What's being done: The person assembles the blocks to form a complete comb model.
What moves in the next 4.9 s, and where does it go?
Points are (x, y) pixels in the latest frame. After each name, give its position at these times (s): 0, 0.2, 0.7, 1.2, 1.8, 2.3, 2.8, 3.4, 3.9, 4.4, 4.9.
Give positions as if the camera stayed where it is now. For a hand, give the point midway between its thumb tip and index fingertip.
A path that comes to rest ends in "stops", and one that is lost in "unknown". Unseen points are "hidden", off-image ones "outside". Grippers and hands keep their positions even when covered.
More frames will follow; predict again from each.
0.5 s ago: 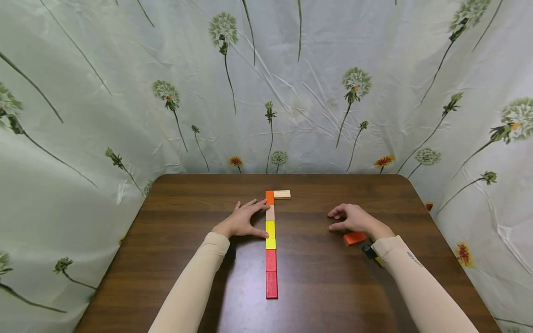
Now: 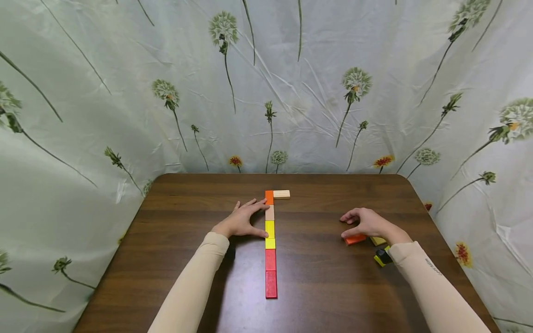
orange block: (355, 239) (355, 239) (354, 237) (353, 235) (348, 230) (345, 227) (327, 220) (306, 211) (296, 209) (289, 208) (284, 206)
right hand: (340, 230) (346, 232) (353, 237) (352, 237) (349, 233) (351, 232) (332, 222) (310, 213) (299, 210) (293, 209) (288, 208)

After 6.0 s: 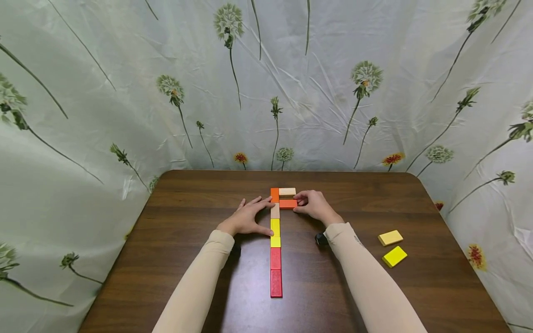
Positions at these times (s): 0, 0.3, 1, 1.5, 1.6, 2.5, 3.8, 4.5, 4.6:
right hand: (291, 205) (292, 206) (312, 209) (340, 209) (345, 209) (382, 225) (396, 238) stops

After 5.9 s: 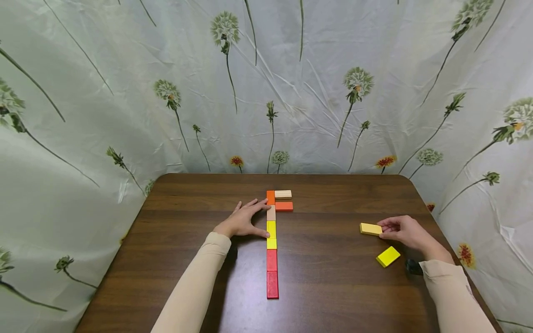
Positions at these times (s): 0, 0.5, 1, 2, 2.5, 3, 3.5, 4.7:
pale yellow block: (371, 229) (357, 222) (329, 219) (294, 220) (287, 219) stops
right hand: (379, 234) (364, 226) (334, 221) (300, 222) (292, 222) (290, 222) (291, 222) (367, 235)

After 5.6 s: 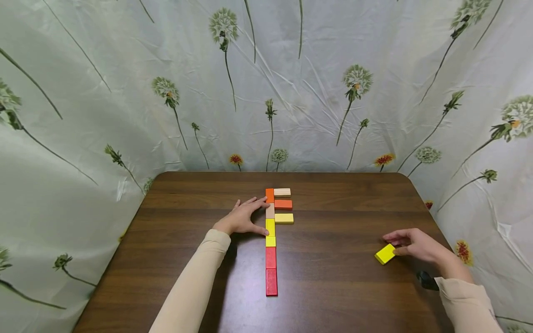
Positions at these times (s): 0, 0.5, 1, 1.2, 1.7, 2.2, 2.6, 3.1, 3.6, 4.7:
bright yellow block: (386, 253) (386, 255) (377, 249) (371, 246) (342, 239) (316, 234) (301, 233) (286, 232) stops
right hand: (390, 247) (393, 253) (384, 253) (378, 251) (348, 244) (322, 237) (305, 236) (291, 236) stops

